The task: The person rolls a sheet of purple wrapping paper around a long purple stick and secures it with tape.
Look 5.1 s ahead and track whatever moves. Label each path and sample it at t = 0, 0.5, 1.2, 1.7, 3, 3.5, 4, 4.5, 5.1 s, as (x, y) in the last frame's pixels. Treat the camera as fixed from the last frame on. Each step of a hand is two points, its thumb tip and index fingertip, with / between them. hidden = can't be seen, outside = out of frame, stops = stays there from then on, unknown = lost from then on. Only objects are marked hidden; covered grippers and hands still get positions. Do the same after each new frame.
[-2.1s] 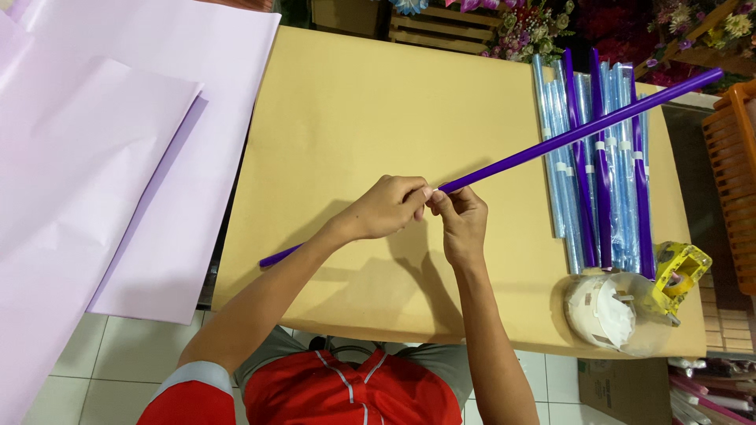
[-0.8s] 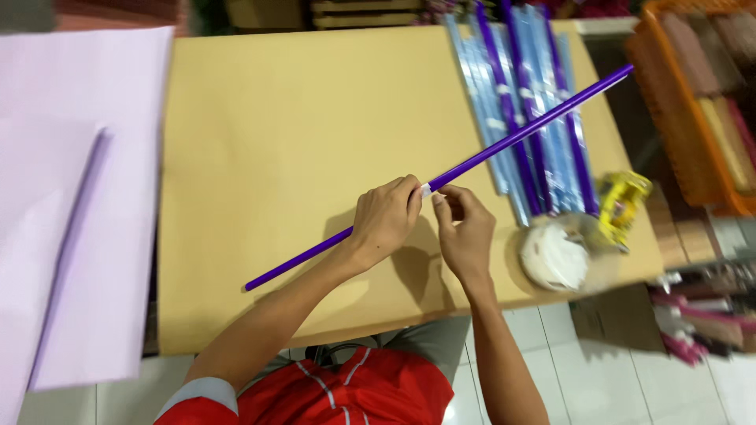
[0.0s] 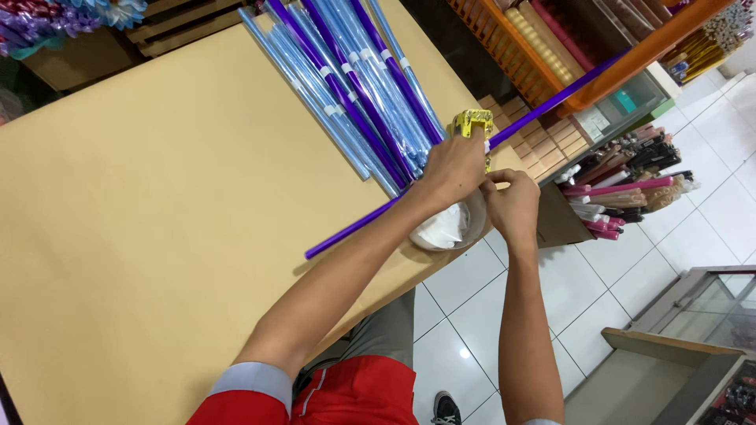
rolled purple paper stick: (487, 145) (483, 148) (491, 148) (488, 150) (471, 139) (278, 194) (205, 242) (196, 246) (185, 253)
small piece of clear tape: hidden hidden hidden (481, 185) (478, 179) (290, 227) (207, 263) (187, 275) (178, 271)
left hand: (478, 156)/(477, 150) (471, 153)/(468, 156) (479, 151)/(480, 164) (477, 154)/(478, 166) (456, 151)/(454, 160) (258, 218)/(265, 221) (185, 275)/(193, 279) (174, 274)/(185, 281) (171, 276)/(183, 280)
right hand: (486, 182)/(485, 180) (478, 176)/(479, 177) (478, 185)/(477, 188) (479, 189)/(479, 190) (479, 184)/(484, 177) (292, 227)/(291, 221) (211, 272)/(203, 270) (205, 277)/(204, 261) (189, 267)/(191, 256)

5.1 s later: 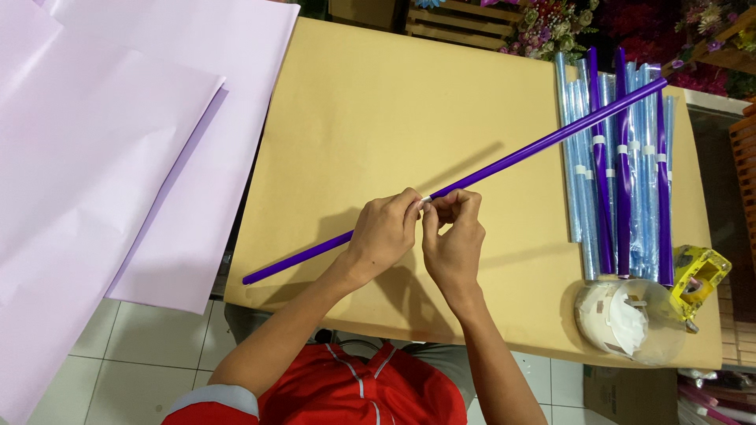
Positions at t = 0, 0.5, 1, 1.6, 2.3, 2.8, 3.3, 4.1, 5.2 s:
rolled purple paper stick: (439, 195) (436, 195) (440, 195) (455, 207) (459, 204) (432, 175) (440, 169) (610, 166) (697, 182)
left hand: (416, 203)/(417, 210) (414, 202)/(418, 212) (417, 197)/(417, 211) (422, 200)/(421, 225) (429, 202)/(433, 227) (429, 169)/(437, 177) (433, 153)/(443, 155) (559, 214)/(557, 205) (590, 280)/(608, 267)
right hand: (431, 206)/(447, 201) (430, 204)/(448, 200) (433, 203)/(453, 205) (428, 214)/(431, 208) (443, 197)/(432, 207) (411, 218)/(416, 198) (412, 246)/(400, 235) (578, 240)/(578, 239) (646, 245)/(652, 233)

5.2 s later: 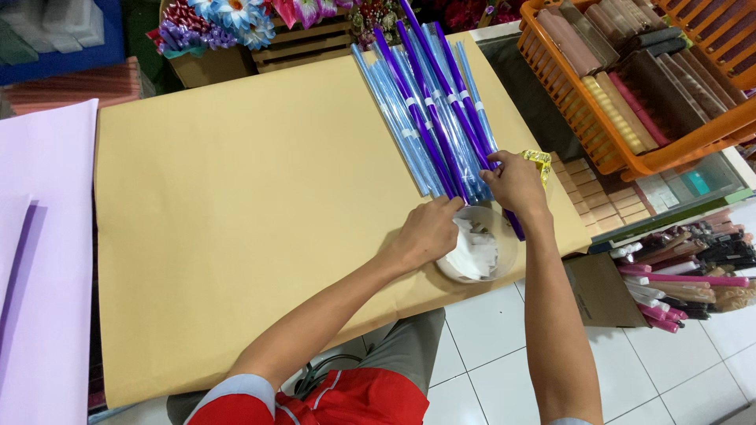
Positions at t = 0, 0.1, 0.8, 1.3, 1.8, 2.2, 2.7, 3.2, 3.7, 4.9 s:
rolled purple paper stick: (458, 109) (458, 109) (448, 110) (427, 123) stops
purple wrapping sheet with pale back: (9, 248) (9, 248) (9, 248) (9, 248) (9, 248) (9, 248) outside outside outside (183, 227)
clear plastic tub of white labels: (476, 244) (466, 247) (454, 244) (499, 210) stops
left hand: (448, 223)/(461, 205) (441, 225)/(452, 207) (423, 221)/(435, 208) (397, 213)/(398, 206) (269, 236)/(258, 218) (216, 257)/(202, 238) (163, 283)/(130, 277) (144, 281)/(113, 273) (127, 302)/(89, 288) (312, 233)/(297, 210)
right hand: (484, 172)/(486, 159) (480, 176)/(485, 161) (469, 185)/(477, 163) (457, 176)/(469, 152) (281, 248)/(276, 229) (206, 227)/(202, 217) (102, 241)/(124, 243) (96, 240)/(118, 241) (156, 177)/(173, 182) (323, 171)/(328, 149)

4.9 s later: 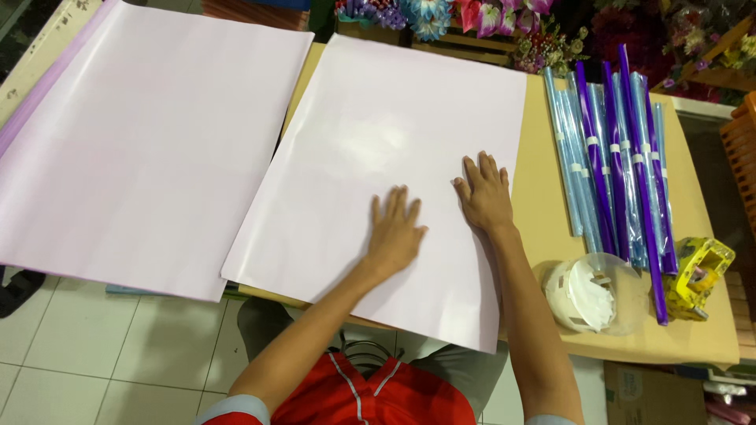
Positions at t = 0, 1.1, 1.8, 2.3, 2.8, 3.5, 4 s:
purple wrapping sheet with pale back: (387, 183) (412, 205) (436, 158) (438, 160) (431, 166) (431, 147) (440, 148)
left hand: (426, 232)/(420, 204) (422, 222)/(426, 194) (461, 274)/(454, 226) (396, 251)/(404, 241) (395, 156)/(401, 146) (415, 206)/(418, 181) (411, 201)/(417, 181)
right hand: (456, 179)/(466, 160) (554, 170)/(555, 175) (520, 221)/(523, 213) (511, 245)/(508, 233) (549, 202)/(563, 197) (506, 177)/(527, 148) (495, 212)/(489, 187)

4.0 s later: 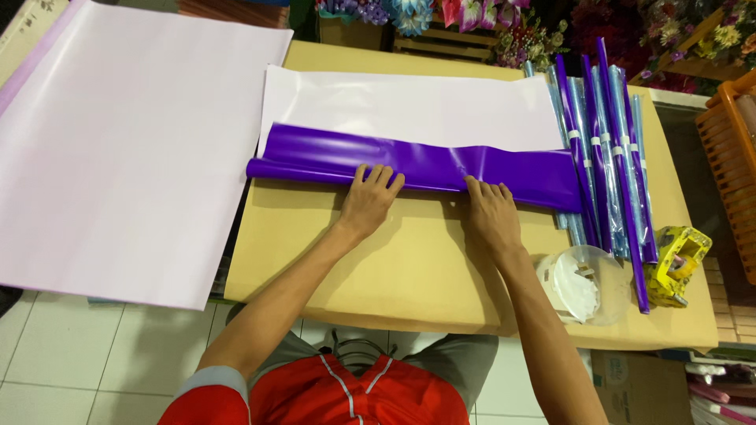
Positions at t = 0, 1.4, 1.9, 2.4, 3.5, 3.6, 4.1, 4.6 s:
left hand: (392, 197)/(397, 177) (374, 177)/(382, 169) (365, 178)/(374, 167) (372, 184)/(377, 166) (363, 176)/(363, 178) (360, 176)/(364, 176) stops
right hand: (475, 205)/(469, 179) (454, 196)/(465, 172) (466, 206)/(456, 186) (466, 195)/(463, 191) (483, 194)/(479, 186) (481, 196)/(477, 190) (483, 200)/(483, 191) (483, 192)/(482, 177)

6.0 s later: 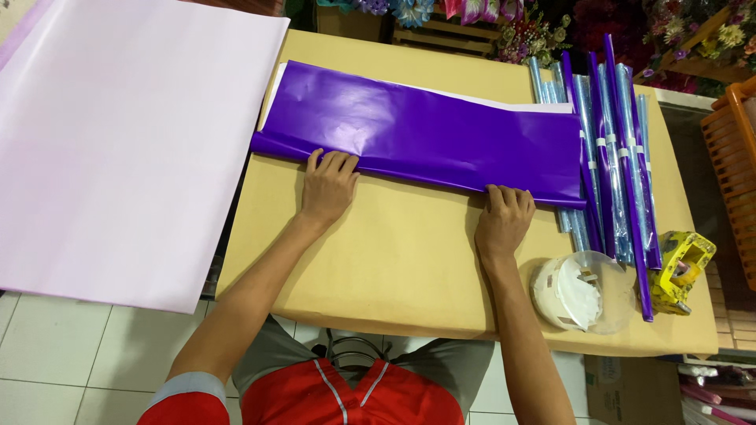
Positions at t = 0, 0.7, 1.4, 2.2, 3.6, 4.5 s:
left hand: (357, 174)/(356, 161) (383, 197)/(386, 172) (329, 179)/(332, 161) (326, 175)/(321, 162) (364, 188)/(373, 182) (385, 204)/(385, 184)
right hand: (492, 197)/(490, 189) (488, 203)/(486, 188) (513, 203)/(517, 180) (504, 200)/(499, 187) (486, 215)/(480, 203) (519, 253)/(541, 229)

